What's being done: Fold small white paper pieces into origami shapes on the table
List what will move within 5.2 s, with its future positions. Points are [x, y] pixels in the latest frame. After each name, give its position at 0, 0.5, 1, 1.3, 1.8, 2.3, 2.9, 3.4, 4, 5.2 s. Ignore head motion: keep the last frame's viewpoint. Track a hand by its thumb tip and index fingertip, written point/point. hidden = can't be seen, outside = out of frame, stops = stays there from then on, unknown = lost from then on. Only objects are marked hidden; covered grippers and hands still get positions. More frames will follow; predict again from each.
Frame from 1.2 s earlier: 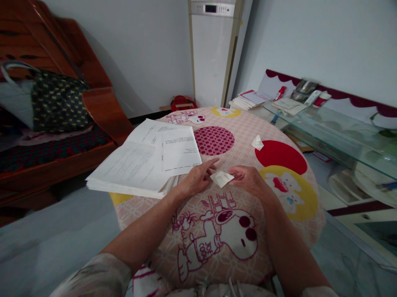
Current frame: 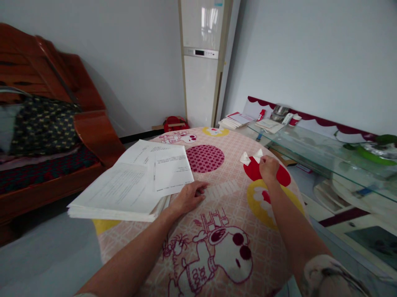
white printed paper sheet: [172, 170] [172, 170] [172, 170] [172, 170] [172, 169] [173, 166] [205, 178] [208, 177] [208, 180] [213, 187]
left hand: [201, 197]/[208, 186] [201, 197]/[208, 187] [203, 195]/[209, 187] [205, 193]/[209, 192] [193, 187]/[189, 177] [188, 183]/[189, 184] [205, 191]/[206, 186] [162, 180]/[164, 174] [170, 183]/[163, 179] [202, 209]/[204, 208]
right hand: [264, 160]/[261, 160] [261, 162]/[259, 158] [226, 195]/[225, 198] [225, 195]/[225, 196] [226, 194]/[226, 195] [226, 195]/[226, 195] [223, 196]/[218, 194] [228, 194]/[227, 197] [228, 195]/[225, 194] [234, 201]/[229, 200]

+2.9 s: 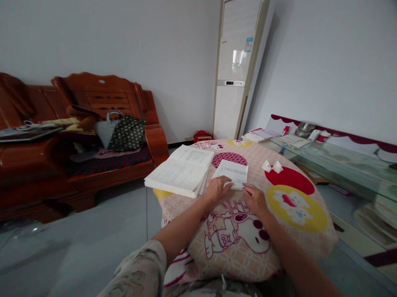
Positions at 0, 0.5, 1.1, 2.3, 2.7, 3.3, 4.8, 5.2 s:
white printed paper sheet: [231, 174] [234, 174] [233, 176] [237, 180] [238, 186] [236, 186] stops
left hand: [231, 184]/[231, 181] [198, 173]/[199, 170] [203, 176]/[198, 173] [229, 194]/[229, 196] [230, 190]/[224, 195] [221, 182]/[219, 189] [219, 181]/[216, 184] [219, 181]/[216, 184]
right hand: [245, 191]/[240, 190] [249, 189]/[249, 193] [250, 191]/[247, 190] [255, 197]/[250, 195] [253, 198]/[252, 199] [253, 190]/[251, 192] [251, 185]/[253, 187] [251, 185]/[253, 187]

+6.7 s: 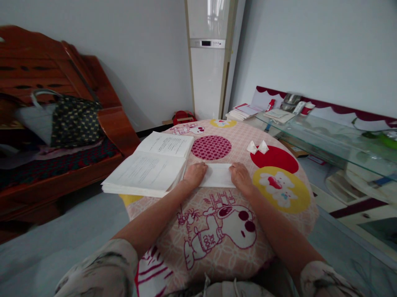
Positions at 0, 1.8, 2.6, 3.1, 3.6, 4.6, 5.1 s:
left hand: [203, 169]/[205, 171] [214, 195]/[221, 189] stops

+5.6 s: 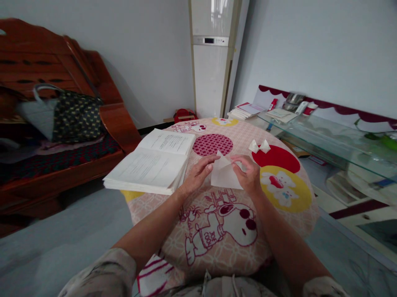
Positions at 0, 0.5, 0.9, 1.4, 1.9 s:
white printed paper sheet: [226, 172] [231, 167] [226, 191] [225, 199] [224, 202]
left hand: [213, 167]/[219, 159] [218, 171]/[217, 169] [216, 167]/[215, 170] [221, 170]/[220, 173] [221, 171]/[218, 175]
right hand: [235, 164]/[232, 163] [235, 153]/[235, 155] [233, 158]/[230, 148] [226, 170]/[226, 172] [222, 174]/[225, 176]

